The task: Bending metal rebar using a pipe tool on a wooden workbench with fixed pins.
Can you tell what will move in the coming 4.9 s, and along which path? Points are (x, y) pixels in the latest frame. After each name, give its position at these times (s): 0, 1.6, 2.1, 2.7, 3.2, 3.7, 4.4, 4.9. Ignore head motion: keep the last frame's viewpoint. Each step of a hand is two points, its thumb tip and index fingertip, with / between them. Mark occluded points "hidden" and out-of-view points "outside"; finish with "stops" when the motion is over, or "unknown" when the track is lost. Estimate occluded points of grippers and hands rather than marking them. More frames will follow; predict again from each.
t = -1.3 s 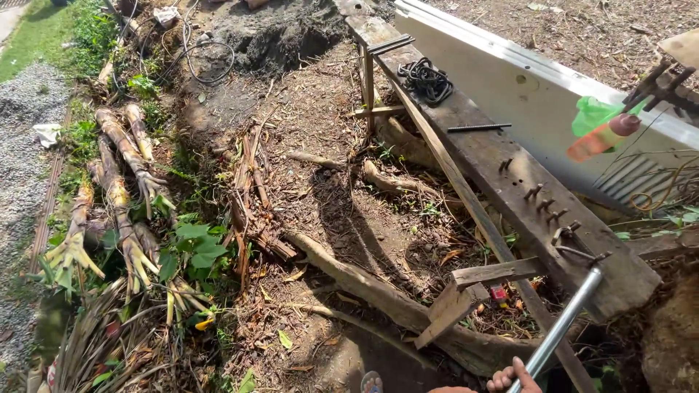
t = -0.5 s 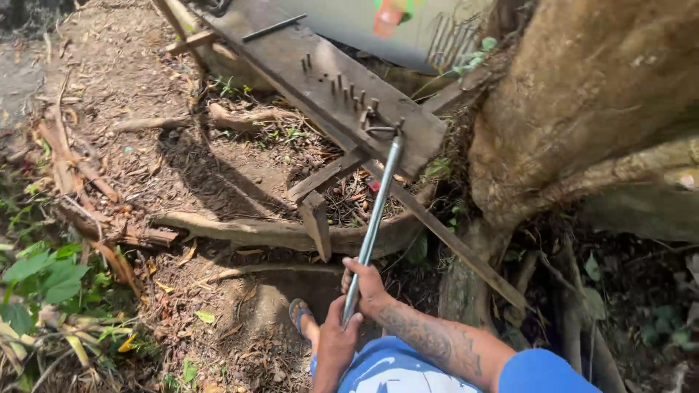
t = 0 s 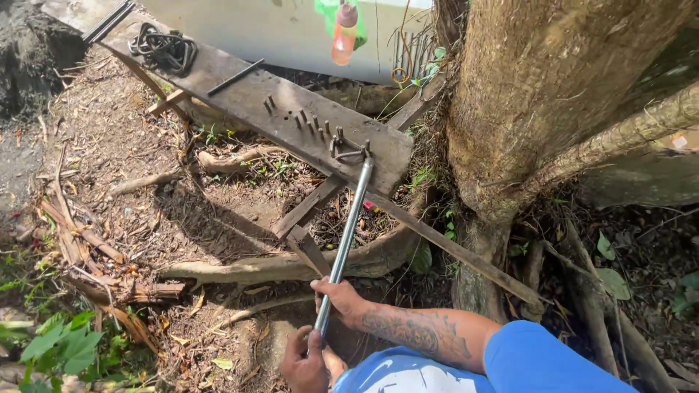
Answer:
shiny steel pipe: (344, 249) hidden (283, 190) (257, 174) (244, 189) (239, 194) (230, 190) (231, 191)

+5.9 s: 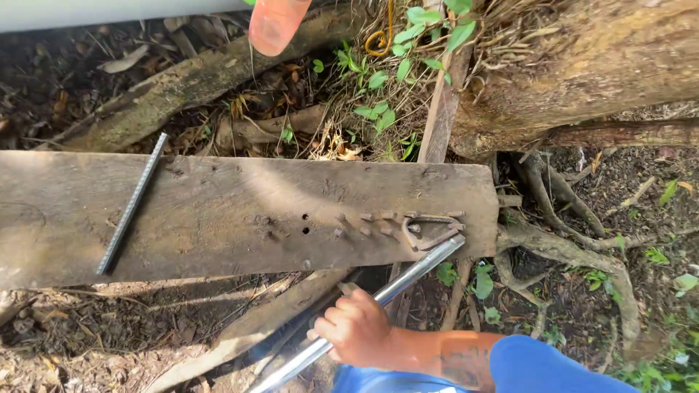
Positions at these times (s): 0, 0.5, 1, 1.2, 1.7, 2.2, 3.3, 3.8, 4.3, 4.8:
shiny steel pipe: (341, 331) (330, 319) (336, 366) (358, 379) (330, 330) (340, 320) (375, 345) (387, 349) (385, 361) (383, 360)
rebar bent into a triangle: (429, 231) (429, 231) (429, 231) (429, 231) (429, 231) (429, 231) (378, 152) (374, 141) (395, 171) (410, 202)
left hand: (154, 382)/(165, 377) outside outside outside outside outside/(287, 389) outside outside outside outside
right hand: (319, 339)/(330, 333) (329, 336)/(329, 329) (367, 388)/(360, 385) outside (320, 353)/(323, 348) (356, 377)/(343, 368) (376, 181)/(388, 139) (368, 162)/(382, 127) (410, 179)/(423, 154) (434, 208)/(439, 204)

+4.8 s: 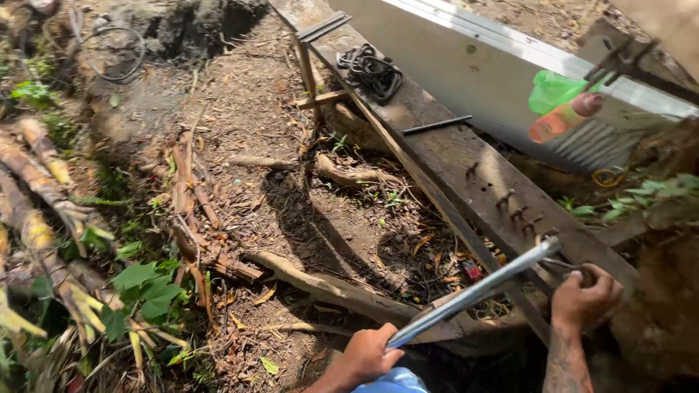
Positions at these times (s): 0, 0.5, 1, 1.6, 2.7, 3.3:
shiny steel pipe: (470, 296) (463, 267) (465, 281) (465, 297) (468, 303) (476, 305)
rebar bent into a triangle: (560, 260) (565, 259) (577, 264) (557, 268) (559, 273) (568, 274)
left hand: (402, 353)/(395, 338) (406, 319)/(394, 313) (407, 325)/(393, 321) (410, 347)/(394, 341) (415, 356)/(398, 347) (423, 355)/(408, 347)
right hand: (577, 273)/(584, 271) (572, 286)/(591, 285) (560, 284)/(606, 276) (558, 283)/(590, 273) (570, 287)/(596, 275) (570, 295)/(601, 279)

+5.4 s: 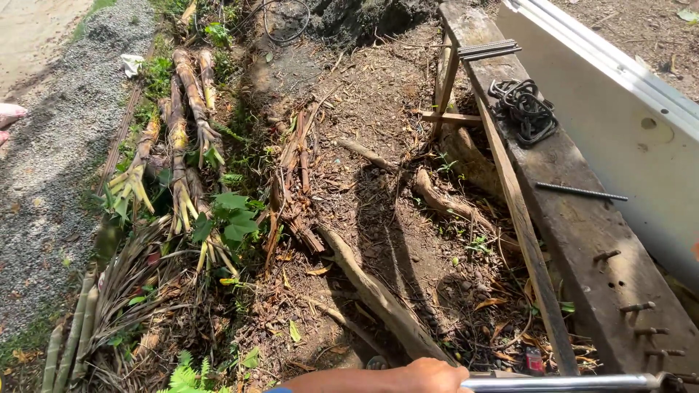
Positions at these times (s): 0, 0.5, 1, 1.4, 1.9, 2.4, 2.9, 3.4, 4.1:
shiny steel pipe: (552, 383) (549, 369) (547, 371) (538, 358) outside (536, 354) (568, 371) (562, 377) (531, 378)
left hand: (470, 390)/(457, 381) (469, 383)/(457, 369) (475, 390)/(462, 380) (468, 380)/(451, 370) (500, 392)/(483, 377) (466, 357)/(449, 346) (492, 378)/(474, 370) (486, 385)/(468, 377) outside/(450, 387)

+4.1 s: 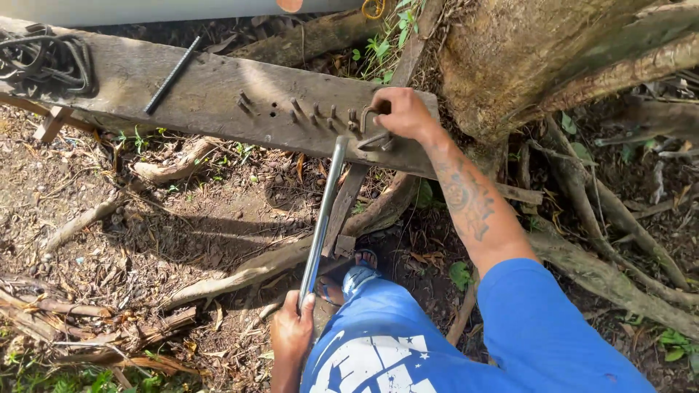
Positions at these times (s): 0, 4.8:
short straight rebar piece: (173, 74) (194, 65)
right hand: (376, 121)/(374, 113) (179, 63)/(175, 63)

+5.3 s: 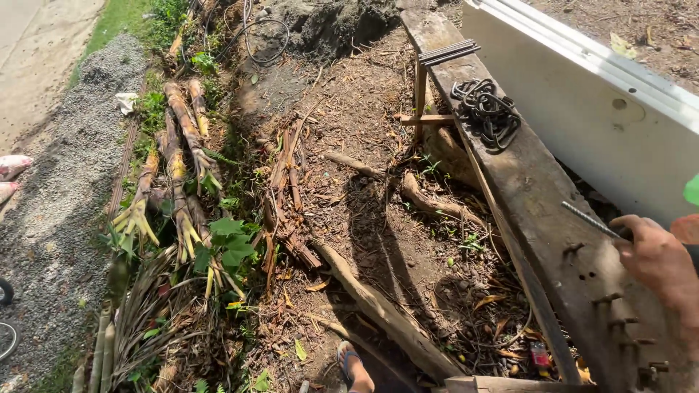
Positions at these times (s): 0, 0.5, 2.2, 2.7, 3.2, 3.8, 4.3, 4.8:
shiny steel pipe: hidden (326, 365) (552, 316) (516, 334) (496, 318) (499, 311) (491, 306) (533, 334)
short straight rebar piece: (606, 229) (652, 352) hidden hidden (660, 355) (658, 376) (651, 365) (639, 375)
right hand: (619, 241)/(620, 223) (661, 364)/(667, 354) unknown

